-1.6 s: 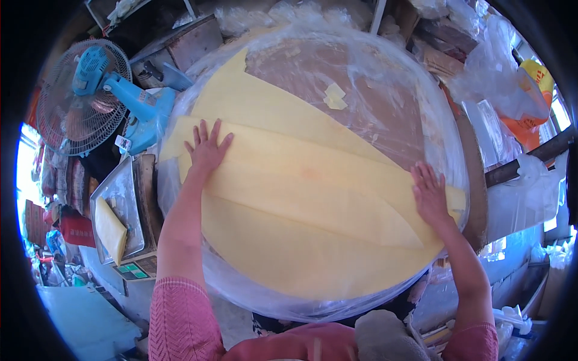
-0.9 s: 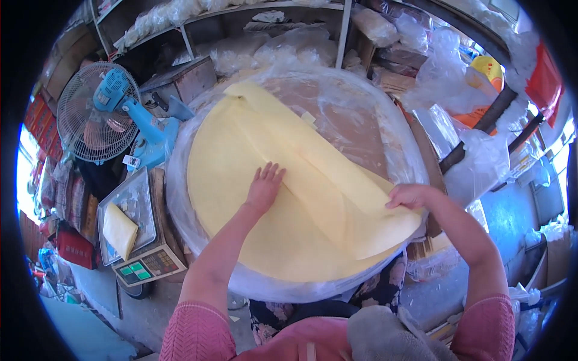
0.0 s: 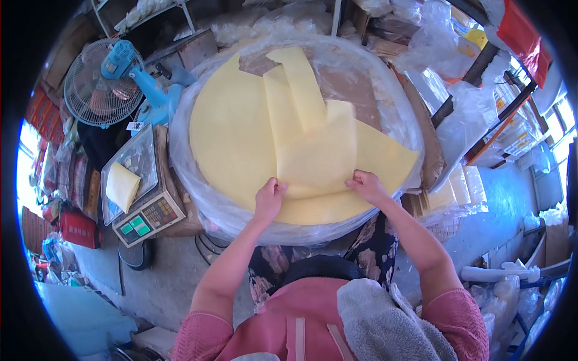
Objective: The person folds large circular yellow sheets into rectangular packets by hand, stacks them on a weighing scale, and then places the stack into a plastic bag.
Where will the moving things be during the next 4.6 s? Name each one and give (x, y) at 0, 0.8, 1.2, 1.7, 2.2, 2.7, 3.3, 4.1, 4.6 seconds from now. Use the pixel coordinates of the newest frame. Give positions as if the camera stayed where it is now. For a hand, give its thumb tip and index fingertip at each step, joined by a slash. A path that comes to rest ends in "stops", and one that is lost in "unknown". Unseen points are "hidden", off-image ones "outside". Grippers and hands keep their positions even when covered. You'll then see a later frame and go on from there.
large yellow sheet: (305, 140) (306, 140) (307, 139) (304, 127) (303, 123) (302, 123) (313, 157) (305, 157) (308, 157)
left hand: (285, 187)/(279, 191) (285, 192)/(279, 195) (307, 195)/(297, 174) (313, 193)/(305, 172) (281, 130)/(277, 120) (275, 123)/(272, 122) (272, 172)/(272, 153) (316, 216)/(303, 176) (302, 210)/(303, 185)
right hand: (348, 187)/(346, 174) (327, 162)/(337, 153) (319, 171)/(327, 152) (315, 160)/(325, 142) (331, 119)/(337, 112) (328, 118)/(330, 114) (350, 137)/(354, 137) (327, 173)/(342, 155) (329, 169)/(321, 154)

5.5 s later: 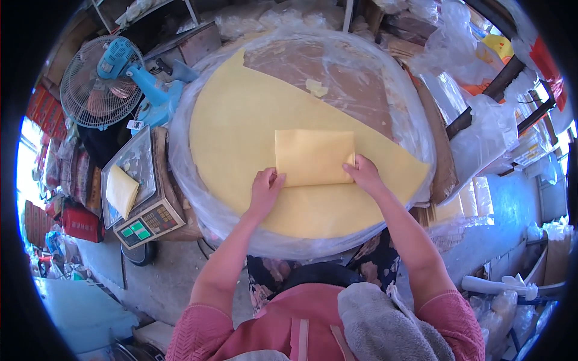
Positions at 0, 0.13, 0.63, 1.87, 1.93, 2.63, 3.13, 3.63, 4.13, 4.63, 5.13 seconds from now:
large yellow sheet: (314, 158) (313, 157) (310, 158) (319, 168) (308, 161) (129, 179) (130, 184) stops
large yellow sheet: (253, 140) (253, 140) (253, 140) (253, 140) (253, 140) (253, 140) (280, 155) (284, 142) (300, 68) (308, 76) outside
small folded yellow packet: (121, 190) (121, 190) (121, 190) (110, 197) (110, 203) stops
left hand: (284, 180)/(280, 173) (282, 174)/(277, 167) (307, 156)/(297, 134) (127, 203)/(125, 188) (130, 197)/(123, 183) (121, 193)/(111, 183) (255, 240)/(264, 236) (269, 218)/(269, 198) (295, 214)/(289, 190) (316, 154)/(306, 131) (309, 151)/(296, 129)
right hand: (342, 169)/(348, 165) (337, 157)/(348, 155) (327, 154)/(349, 148) (336, 162)/(334, 155) (328, 159)/(325, 150) (310, 233)/(303, 213) (307, 232)/(303, 219) (302, 205)/(301, 195) (345, 34)/(353, 33) (343, 28)/(346, 25) unknown

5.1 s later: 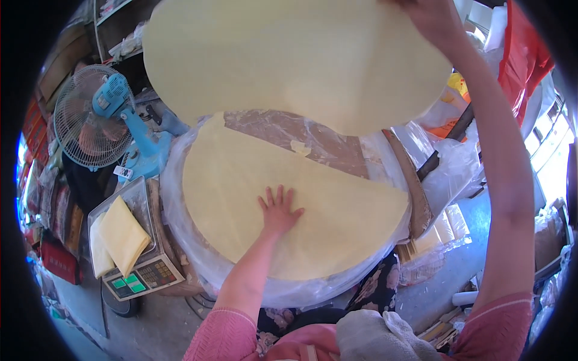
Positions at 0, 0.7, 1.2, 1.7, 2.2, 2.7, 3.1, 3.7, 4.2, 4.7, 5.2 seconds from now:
large yellow sheet: (298, 59) (292, 198) (296, 200) (293, 202) (293, 201) (295, 202) (297, 195) (292, 202) (293, 205) (283, 207) (292, 206)
left hand: (298, 208)/(286, 187) (222, 237)/(224, 231) (265, 211)/(256, 193) (269, 219)/(263, 200) (209, 200)/(205, 187) (235, 166)/(240, 144) (226, 160)/(231, 144) (218, 166)/(221, 163) (270, 196)/(272, 177) (234, 179)/(224, 163) (280, 239)/(281, 212)
right hand: (384, 3)/outside (357, 239)/(356, 235) (352, 220)/(356, 214) (325, 230)/(322, 214) (363, 216)/(361, 199) (378, 182)/(377, 171) (396, 179)/(396, 172) (389, 209)/(372, 198) (376, 208)/(362, 194) (340, 199)/(335, 186) (371, 203)/(371, 192)

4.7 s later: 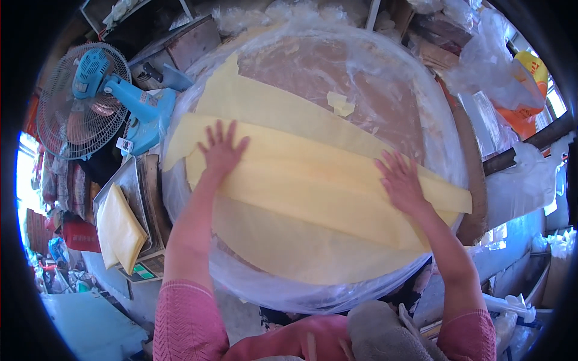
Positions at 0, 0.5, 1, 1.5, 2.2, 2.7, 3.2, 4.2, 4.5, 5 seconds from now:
large yellow sheet: (312, 180) (323, 184) (326, 188) (326, 183) (335, 184) (326, 185) (325, 172) (332, 216) (326, 218) (324, 215)
left hand: (249, 143)/(236, 123) (303, 227)/(307, 192) (280, 198)/(287, 181) (301, 243)/(298, 242) (300, 243)/(294, 251) (316, 245)/(307, 225) (292, 172)/(281, 158) (291, 231)/(288, 208) (304, 245)/(297, 222) (323, 267)/(317, 238)
right hand: (385, 181)/(380, 162) (421, 191)/(424, 176) (389, 246)/(390, 244) (379, 244)/(368, 233) (364, 204)/(369, 209) (345, 218)/(354, 196) (362, 156)/(368, 147) (376, 211)/(376, 201) (360, 220)/(370, 203) (357, 223)/(372, 204)

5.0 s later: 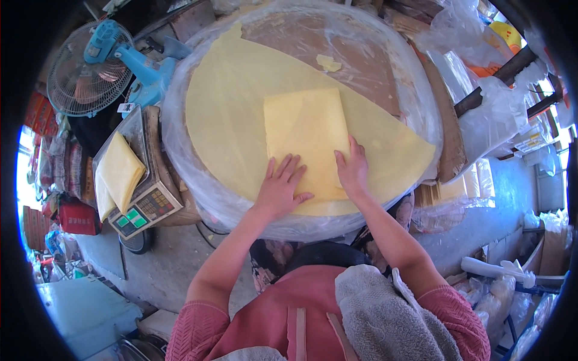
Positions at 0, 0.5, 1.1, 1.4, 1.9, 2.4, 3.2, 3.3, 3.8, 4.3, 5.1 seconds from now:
large yellow sheet: (307, 144) (309, 146) (309, 156) (311, 141) (307, 137) (305, 138) (247, 118) (224, 126) (177, 203) (118, 168) (114, 174)
left hand: (308, 194)/(301, 166) (298, 201)/(306, 174) (263, 191)/(279, 168) (272, 177)/(272, 160) (286, 141)/(271, 117) (300, 140)/(284, 117) (249, 150)/(213, 140) (237, 158)/(216, 145) (159, 207)/(161, 176) (114, 184)/(104, 177) (102, 146)/(97, 144)
right hand: (338, 154)/(351, 136) (338, 161)/(334, 142) (350, 173)/(338, 162) (345, 148)/(347, 149) (339, 142)/(347, 137) (317, 138)/(315, 115) (287, 119)/(292, 103) (253, 127)/(259, 111) (204, 155)/(188, 151) (333, 165)/(328, 148) (356, 182)/(354, 170)

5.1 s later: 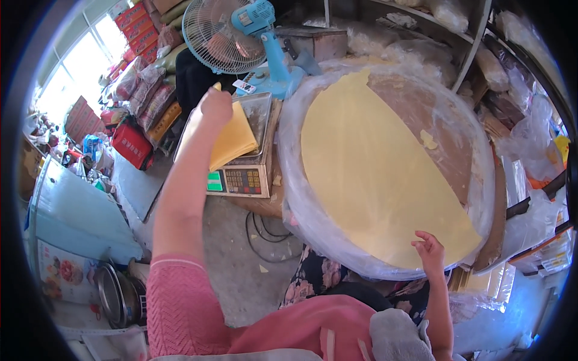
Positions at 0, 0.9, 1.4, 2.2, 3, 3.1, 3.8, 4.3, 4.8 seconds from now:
large yellow sheet: (370, 176) (387, 184) (399, 174) (411, 176) (401, 174) (398, 175) (399, 177) (400, 177) (397, 186)
left hand: (224, 104)/(220, 99) (331, 217)/(340, 216) (314, 160)/(324, 157) (318, 173)/(339, 168) (314, 152)/(318, 145) (317, 151)/(319, 143) (367, 180)/(368, 162) (324, 144)/(326, 131) (355, 127)/(366, 112)
right hand: (419, 244)/(420, 234) (392, 252)/(390, 240) (426, 253)/(423, 248) (457, 239)/(456, 234) (451, 238)/(450, 238) (449, 237)/(449, 239) (427, 223)/(432, 208) (447, 233)/(452, 217) (472, 205)/(474, 193)

